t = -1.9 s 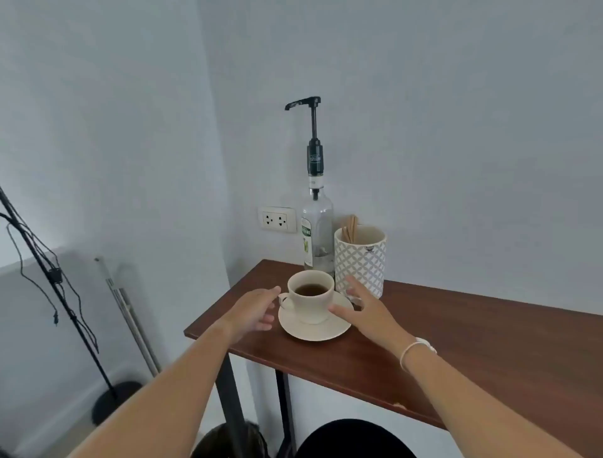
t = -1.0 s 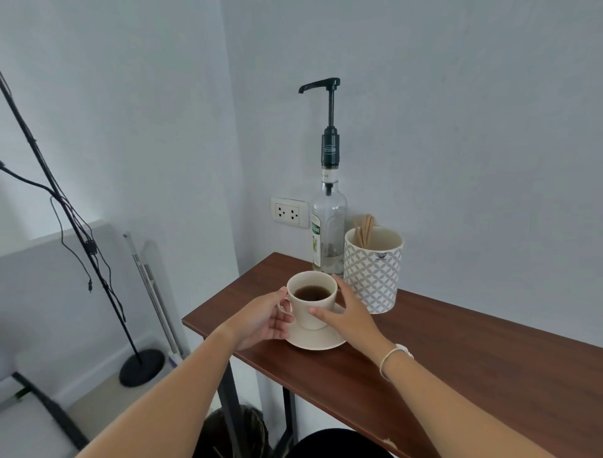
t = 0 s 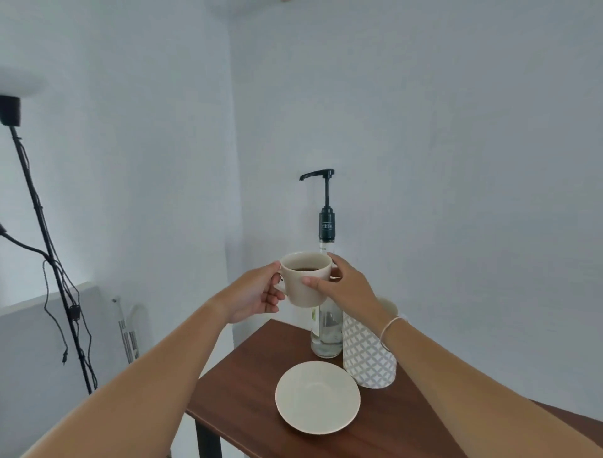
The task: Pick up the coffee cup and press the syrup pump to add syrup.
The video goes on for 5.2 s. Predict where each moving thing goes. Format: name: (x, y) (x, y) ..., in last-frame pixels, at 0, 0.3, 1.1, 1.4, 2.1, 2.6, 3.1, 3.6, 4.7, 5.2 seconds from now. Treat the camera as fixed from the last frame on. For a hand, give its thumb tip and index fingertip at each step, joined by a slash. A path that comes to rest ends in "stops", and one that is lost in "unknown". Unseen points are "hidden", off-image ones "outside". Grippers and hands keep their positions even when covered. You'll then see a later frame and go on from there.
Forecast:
cream coffee cup: (306, 279) (304, 245) (294, 206) (295, 204) (301, 203) (301, 206) (300, 208) (300, 214) (299, 220) (298, 224)
black syrup pump head: (320, 174) (320, 174) (320, 174) (317, 171) (318, 172) (318, 174) (318, 179) (317, 182) (317, 192) (317, 196)
left hand: (279, 262)/(275, 283) (279, 228)/(273, 248) (272, 192)/(263, 208) (273, 189)/(265, 205) (279, 188)/(269, 204) (278, 190)/(269, 206) (278, 192)/(269, 208) (278, 198)/(269, 214) (277, 205)/(268, 222) (277, 209)/(268, 225)
right hand: (302, 278)/(316, 256) (300, 241)/(310, 228) (321, 163)/(323, 151) (313, 168)/(305, 164) (317, 169)/(308, 172) (318, 171)/(309, 173) (318, 177)/(308, 179) (317, 180)/(307, 182) (317, 190)/(308, 190) (316, 194)/(307, 194)

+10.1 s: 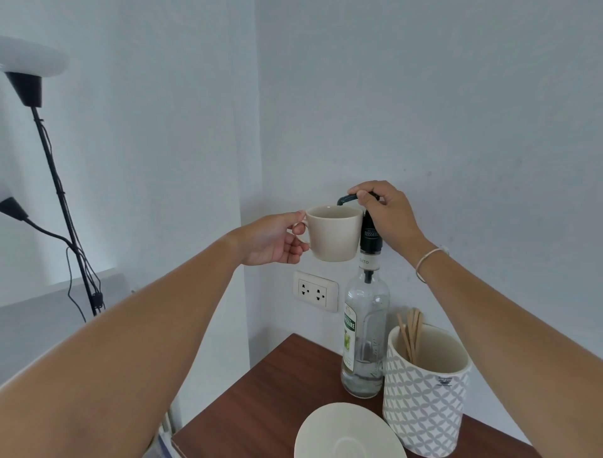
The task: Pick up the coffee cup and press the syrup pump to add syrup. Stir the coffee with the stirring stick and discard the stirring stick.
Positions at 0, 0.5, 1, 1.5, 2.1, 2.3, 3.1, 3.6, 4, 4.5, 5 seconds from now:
cream coffee cup: (334, 233) (336, 238) (333, 233) (337, 230) (341, 230) (343, 227) (335, 245) (334, 288) (331, 356) (347, 429) (352, 445)
black syrup pump head: (360, 196) (363, 203) (362, 184) (362, 189) (365, 193) (372, 180) (370, 162) stops
left hand: (305, 212)/(293, 233) (307, 217)/(294, 238) (304, 212)/(291, 233) (308, 209)/(295, 231) (310, 209)/(297, 231) (311, 207)/(298, 229) (303, 221)/(288, 245) (299, 261)/(282, 290) (296, 329)/(280, 365) (313, 405)/(301, 452) (318, 429)/outside
right hand: (359, 193)/(349, 193) (362, 200)/(352, 200) (363, 181)/(351, 181) (363, 185)/(353, 185) (366, 191)/(355, 191) (373, 180)/(360, 179) (383, 163)/(383, 135) (370, 288)/(375, 257) (352, 374)/(357, 332) (366, 456)/(370, 410) outside/(378, 417)

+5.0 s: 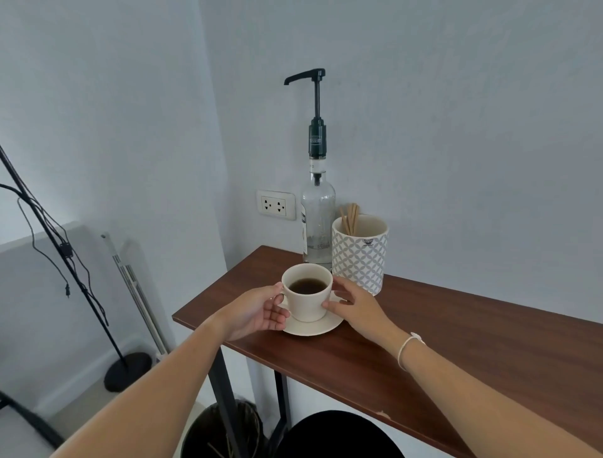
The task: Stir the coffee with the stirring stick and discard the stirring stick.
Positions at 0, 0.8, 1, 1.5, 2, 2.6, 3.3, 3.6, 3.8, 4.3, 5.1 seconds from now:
wooden stirring stick: hidden hidden hidden hidden (365, 212) (373, 236) (334, 264) (327, 268) (341, 270) (335, 272) (338, 267)
right hand: (322, 303)/(325, 275) (372, 214)/(365, 217) (362, 210)/(368, 227) (353, 209)/(359, 225) (367, 208)/(370, 221) (403, 223)/(401, 226) (351, 254)/(348, 257) (344, 254)/(341, 257) (355, 254)/(352, 258) (355, 249)/(348, 259) (357, 244)/(350, 256)

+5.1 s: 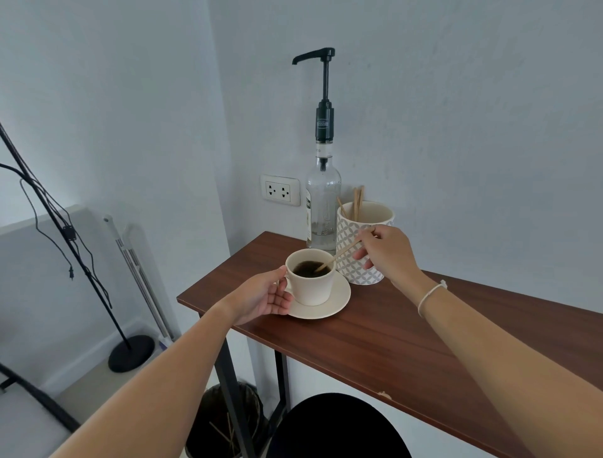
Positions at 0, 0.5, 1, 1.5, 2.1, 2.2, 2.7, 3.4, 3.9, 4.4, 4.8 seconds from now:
wooden stirring stick: (343, 252) (338, 250) (336, 252) (337, 253) (335, 252) (337, 246) (344, 251) (343, 253) (349, 255) (343, 276) (344, 282)
right hand: (362, 230)/(355, 241) (358, 229)/(351, 242) (359, 228)/(351, 240) (357, 228)/(349, 243) (356, 228)/(349, 242) (356, 225)/(349, 239) (360, 225)/(356, 242) (356, 224)/(352, 241) (370, 237)/(363, 249) (379, 286)/(369, 282) (379, 302)/(369, 296)

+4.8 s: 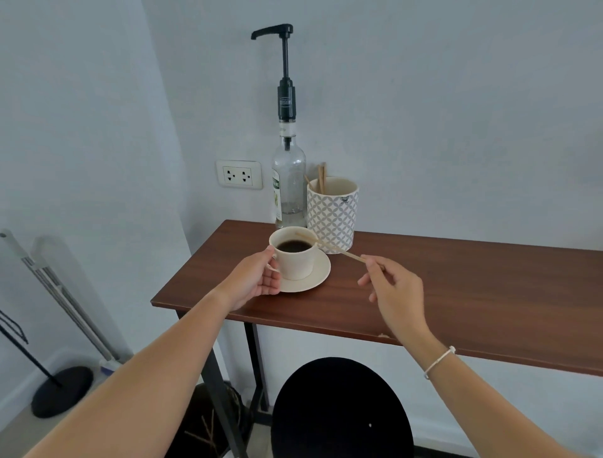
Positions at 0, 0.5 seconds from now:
wooden stirring stick: (336, 248) (353, 267)
left hand: (272, 245)/(279, 266) (252, 266)/(250, 274)
right hand: (370, 259)/(360, 256) (390, 280)/(377, 283)

